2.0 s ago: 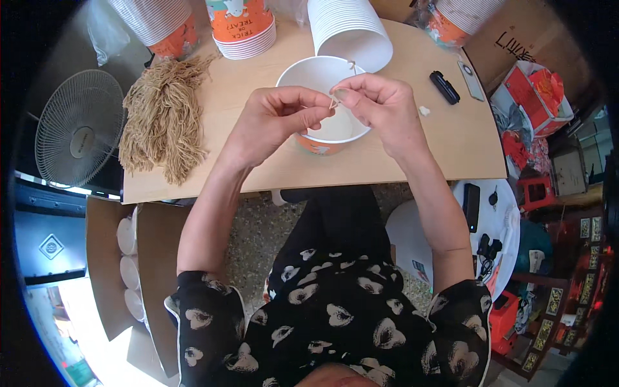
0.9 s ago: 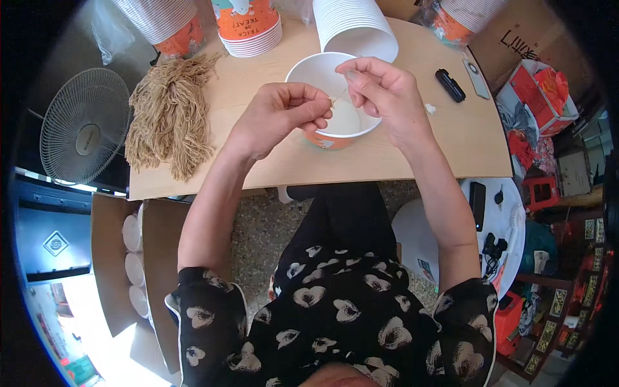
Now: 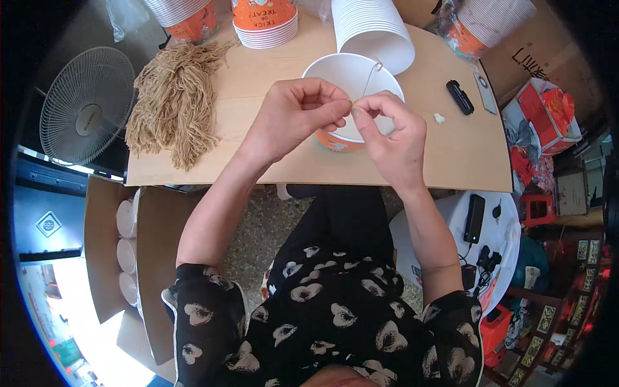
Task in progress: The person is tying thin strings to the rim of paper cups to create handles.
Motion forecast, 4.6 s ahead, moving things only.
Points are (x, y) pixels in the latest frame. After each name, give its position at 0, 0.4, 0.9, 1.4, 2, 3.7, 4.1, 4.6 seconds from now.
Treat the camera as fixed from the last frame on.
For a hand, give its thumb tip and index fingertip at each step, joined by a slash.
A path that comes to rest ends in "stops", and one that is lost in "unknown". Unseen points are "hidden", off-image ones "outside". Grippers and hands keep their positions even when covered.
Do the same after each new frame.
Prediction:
thin tan string: (354, 103) (354, 99) (355, 97) (352, 98) (355, 100) (371, 109) (368, 110) (374, 103)
left hand: (346, 107)/(348, 105) (346, 112)/(347, 105) (344, 106)/(346, 101) (340, 101)/(344, 100) (348, 108)/(346, 94) (360, 95)/(370, 117) (361, 106)/(365, 111) (359, 106)/(364, 110)
right hand: (356, 115)/(359, 111) (360, 106)/(355, 107) (363, 101)/(353, 103) (361, 102)/(357, 92) (363, 101)/(365, 98) (393, 100)/(389, 100) (391, 102)/(390, 101) (388, 100)/(388, 96)

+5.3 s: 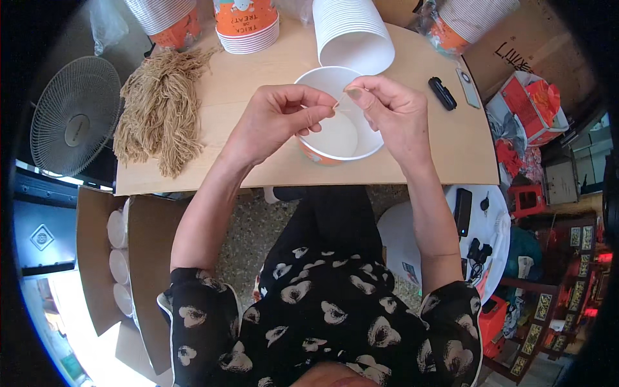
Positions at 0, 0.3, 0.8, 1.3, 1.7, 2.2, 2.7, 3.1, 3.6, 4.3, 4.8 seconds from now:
orange and white paper cup: (339, 116) (339, 117) (344, 124) (341, 129) (342, 129) (346, 127) (346, 126) (350, 131) stops
thin tan string: (339, 99) (338, 101) (335, 105) (330, 103) (333, 102) (329, 98) (328, 100) (329, 107) stops
left hand: (327, 110)/(331, 106) (325, 114)/(328, 112) (326, 118)/(331, 108) (320, 116)/(323, 108) (321, 117)/(326, 110) (327, 105)/(325, 86) (321, 106)/(321, 101) stops
right hand: (355, 90)/(349, 88) (354, 92)/(350, 89) (343, 91)/(337, 90) (345, 93)/(342, 88) (343, 91)/(337, 87) (335, 93)/(330, 93) (344, 82)/(334, 81) (349, 99)/(343, 84) (335, 119)/(341, 110) (337, 113)/(337, 111) (336, 111)/(336, 110)

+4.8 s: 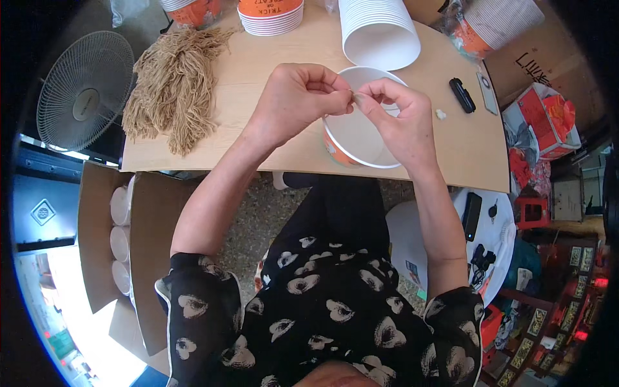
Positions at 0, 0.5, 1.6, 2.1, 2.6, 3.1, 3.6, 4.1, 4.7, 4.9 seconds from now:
thin tan string: (353, 95) (355, 95) (355, 99) (359, 108) (359, 109) (361, 110) stops
left hand: (346, 98)/(346, 92) (349, 103)/(349, 94) (348, 101)/(350, 94) (351, 110)/(351, 103) (351, 111)/(351, 105) stops
right hand: (360, 99)/(360, 98) (363, 97)/(360, 96) (363, 102)/(355, 94) (367, 109)/(363, 106) (366, 109)/(362, 104) (367, 111)/(365, 108) (370, 109)/(367, 108) (374, 104)/(366, 102) stops

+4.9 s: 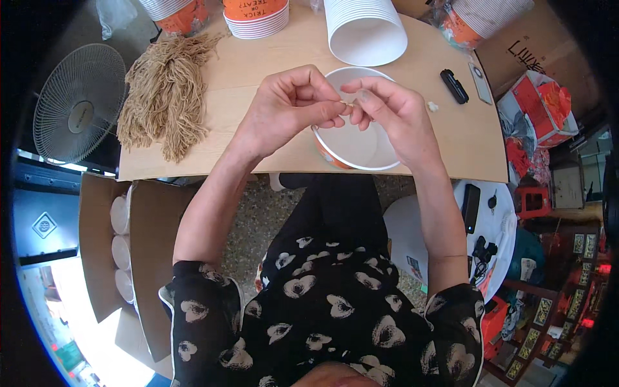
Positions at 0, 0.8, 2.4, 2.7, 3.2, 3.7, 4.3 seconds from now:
left hand: (339, 106)/(334, 104) (340, 106)/(340, 100) (343, 115)/(345, 107) (343, 115)/(347, 105) (344, 116)/(343, 109) (345, 114)/(344, 109) (342, 110)/(343, 102)
right hand: (362, 95)/(347, 91) (356, 104)/(349, 97) (366, 106)/(356, 108) (361, 109)/(352, 103) (368, 105)/(362, 106) (367, 104)/(359, 106) (368, 105)/(356, 101)

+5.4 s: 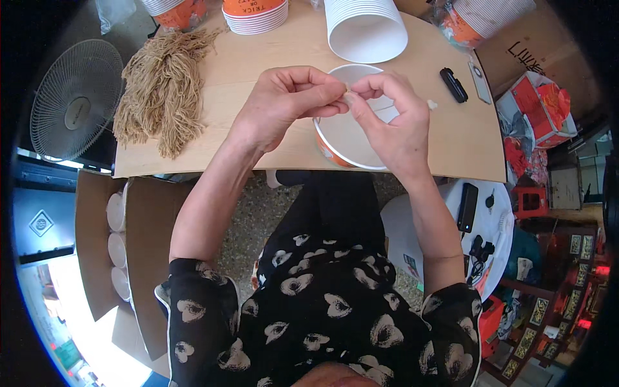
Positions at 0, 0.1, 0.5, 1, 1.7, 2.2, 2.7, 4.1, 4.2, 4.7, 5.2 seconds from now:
orange and white paper cup: (361, 119) (361, 119) (361, 119) (361, 119) (361, 119) (361, 119) (361, 119) (371, 103) (372, 103) (370, 102) (368, 109)
thin tan string: (346, 90) (348, 90) (348, 90) (349, 91) (347, 86) (347, 88) (347, 87) (354, 84) (357, 85) stops
left hand: (333, 85)/(340, 89) (335, 86)/(342, 88) (333, 84)/(341, 87) (337, 88)/(342, 89) (334, 84)/(340, 83) (335, 80)/(341, 82) (335, 80)/(340, 84) (345, 86)/(346, 88) stops
right hand: (353, 101)/(362, 91) (355, 99)/(363, 91) (361, 95)/(363, 89) (358, 94)/(356, 88) (351, 95)/(356, 89) (360, 92)/(364, 85) (363, 87)/(370, 80) (365, 91)/(356, 83) (365, 90)/(358, 84) (377, 72)/(371, 68) (371, 92)/(361, 86)

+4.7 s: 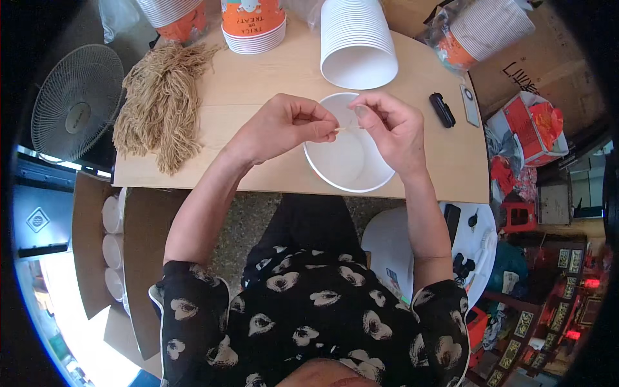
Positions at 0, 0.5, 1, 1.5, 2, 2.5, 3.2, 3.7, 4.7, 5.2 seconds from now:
orange and white paper cup: (350, 142) (349, 146) (349, 146) (342, 143) (340, 145) (319, 107) (332, 110) stops
thin tan string: (346, 125) (344, 123) (332, 123) (340, 117) (335, 111) (301, 88) (331, 92) stops
left hand: (331, 126)/(335, 126) (331, 124)/(333, 122) (329, 108)/(333, 111) (325, 115)/(326, 117) (335, 89)/(347, 110) (296, 77)/(314, 97) (318, 89)/(326, 97) (319, 95)/(324, 92) (313, 92)/(318, 99) (315, 97)/(318, 102)
right hand: (360, 111)/(355, 107) (354, 128)/(345, 121) (346, 121)/(339, 111) (352, 119)/(348, 119) (349, 98)/(350, 95) (316, 67)/(317, 69) (349, 88)/(350, 91) (344, 84)/(340, 87) stops

